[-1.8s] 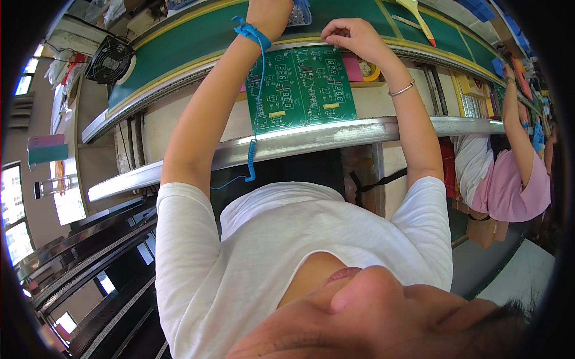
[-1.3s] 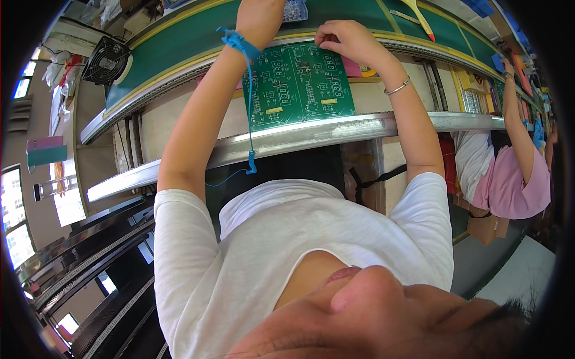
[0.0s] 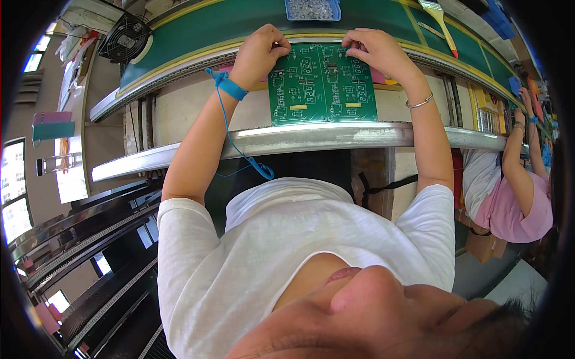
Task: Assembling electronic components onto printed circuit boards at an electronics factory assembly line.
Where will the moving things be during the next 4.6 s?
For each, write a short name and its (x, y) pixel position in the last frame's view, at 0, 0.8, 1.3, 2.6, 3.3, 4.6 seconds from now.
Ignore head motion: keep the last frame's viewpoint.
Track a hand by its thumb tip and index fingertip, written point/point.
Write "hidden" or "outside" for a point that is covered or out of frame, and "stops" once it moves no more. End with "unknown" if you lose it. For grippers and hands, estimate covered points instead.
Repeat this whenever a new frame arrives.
left hand: (285, 51)/(285, 47) (286, 53)/(286, 50) (283, 44)/(287, 32) (143, 230)/(143, 228) (163, 252)/(167, 251) (208, 229)/(205, 212)
right hand: (350, 51)/(349, 44) (350, 48)/(349, 44) (290, 138)/(282, 119) (328, 36)/(322, 34) (331, 32)/(327, 31) (339, 38)/(336, 37)

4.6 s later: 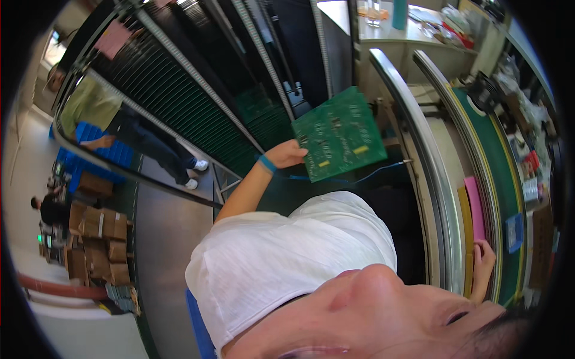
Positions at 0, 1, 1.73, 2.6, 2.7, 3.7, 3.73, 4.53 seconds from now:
green printed circuit board: (340, 135) (447, 243) (449, 236) stops
green printed circuit board: (342, 132) (426, 149) (425, 152) stops
left hand: (305, 152)/(319, 148) (419, 116)/(425, 125) (415, 121)/(420, 127) (493, 208)/(499, 201) (491, 211)/(494, 205) (496, 214)/(495, 222) (495, 214)/(493, 223) (478, 211)/(476, 214)
right hand: (477, 247)/(477, 244) (460, 281)/(462, 273) (454, 273)/(459, 268) (505, 224)/(508, 223) (504, 223)/(508, 223) (503, 226)/(503, 226) (503, 224)/(502, 226) (481, 250)/(482, 247)

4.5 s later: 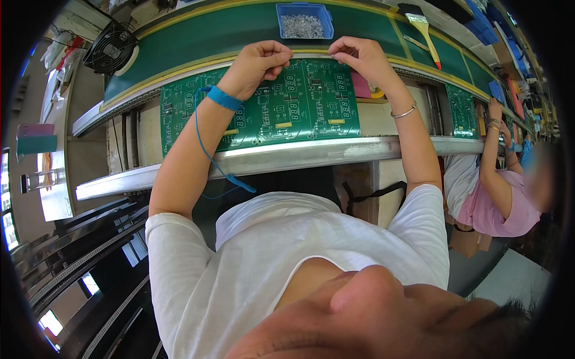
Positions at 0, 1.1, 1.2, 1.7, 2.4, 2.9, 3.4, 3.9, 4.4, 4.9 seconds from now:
left hand: (289, 55)/(291, 56) (281, 52)/(285, 51) (280, 53)/(285, 49) (280, 53)/(280, 54) (291, 59)/(288, 55) (291, 59)/(289, 58) (292, 62)/(291, 58) (279, 52)/(285, 47) (277, 49)/(283, 51) (280, 47)/(286, 61)
right hand: (336, 56)/(332, 52) (345, 60)/(347, 59) (345, 60)/(346, 60) (347, 60)/(348, 61) (343, 60)/(345, 58) (345, 61)/(342, 58) (345, 60)/(343, 58) (347, 60)/(345, 57) (346, 61)/(345, 60) (315, 28)/(313, 23)

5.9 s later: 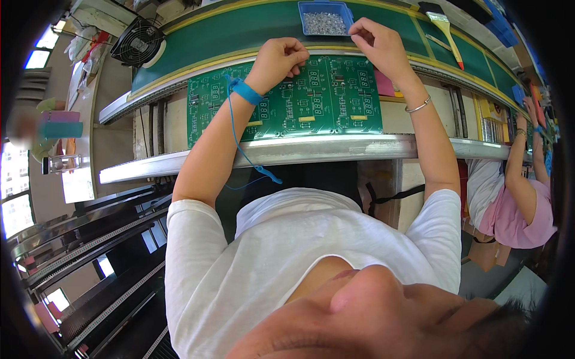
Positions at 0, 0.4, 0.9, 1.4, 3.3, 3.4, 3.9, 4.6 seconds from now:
left hand: (309, 57)/(308, 60) (304, 64)/(295, 63) (303, 64)/(295, 62) (318, 39)/(314, 33) (292, 52)/(295, 51) (293, 51)/(295, 50) (292, 60)/(291, 57) (295, 67)/(296, 64)
right hand: (354, 38)/(353, 34) (353, 39)/(353, 34) (354, 35)/(350, 31) (355, 40)/(354, 38) (344, 55)/(346, 52) (343, 47)/(345, 44) (323, 22)/(319, 20) (362, 35)/(360, 31)

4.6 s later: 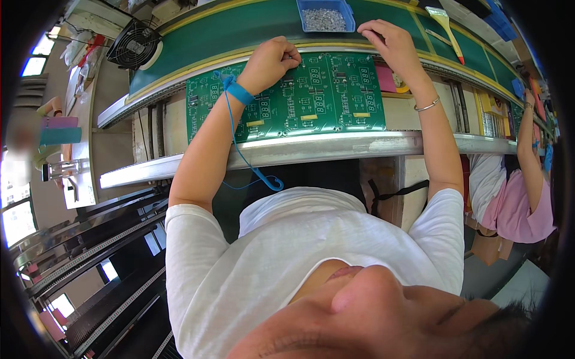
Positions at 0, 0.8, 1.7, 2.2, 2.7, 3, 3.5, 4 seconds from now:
green printed circuit board: (333, 92) (333, 92) (333, 92) (333, 92) (330, 92) (352, 90) (410, 94) (410, 94)
green printed circuit board: (232, 99) (232, 99) (232, 99) (232, 99) (233, 103) (255, 100) (323, 92) (323, 92)
left hand: (295, 65)/(296, 61) (274, 40)/(283, 34) (257, 26)/(268, 26) (230, 21)/(239, 18) (232, 19)/(235, 18) (250, 22)/(253, 22) (288, 39)/(292, 39) (305, 53)/(304, 51)
right hand: (363, 31)/(361, 27) (354, 53)/(350, 50) (357, 62)/(352, 54) (354, 61)/(349, 58) (274, 132)/(252, 112) (280, 138)/(263, 114) (328, 21)/(322, 15) (322, 15)/(324, 13)

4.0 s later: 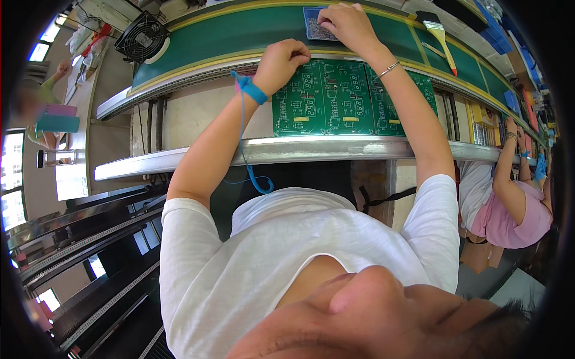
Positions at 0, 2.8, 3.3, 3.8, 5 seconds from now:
left hand: (307, 59)/(307, 57) (292, 41)/(297, 41) (297, 51)/(300, 49) (300, 57)/(304, 57) (301, 68)/(296, 63)
right hand: (327, 24)/(329, 23) (361, 65)/(359, 62) (326, 28)/(323, 24) (331, 27)/(331, 29) (354, 47)/(354, 45)

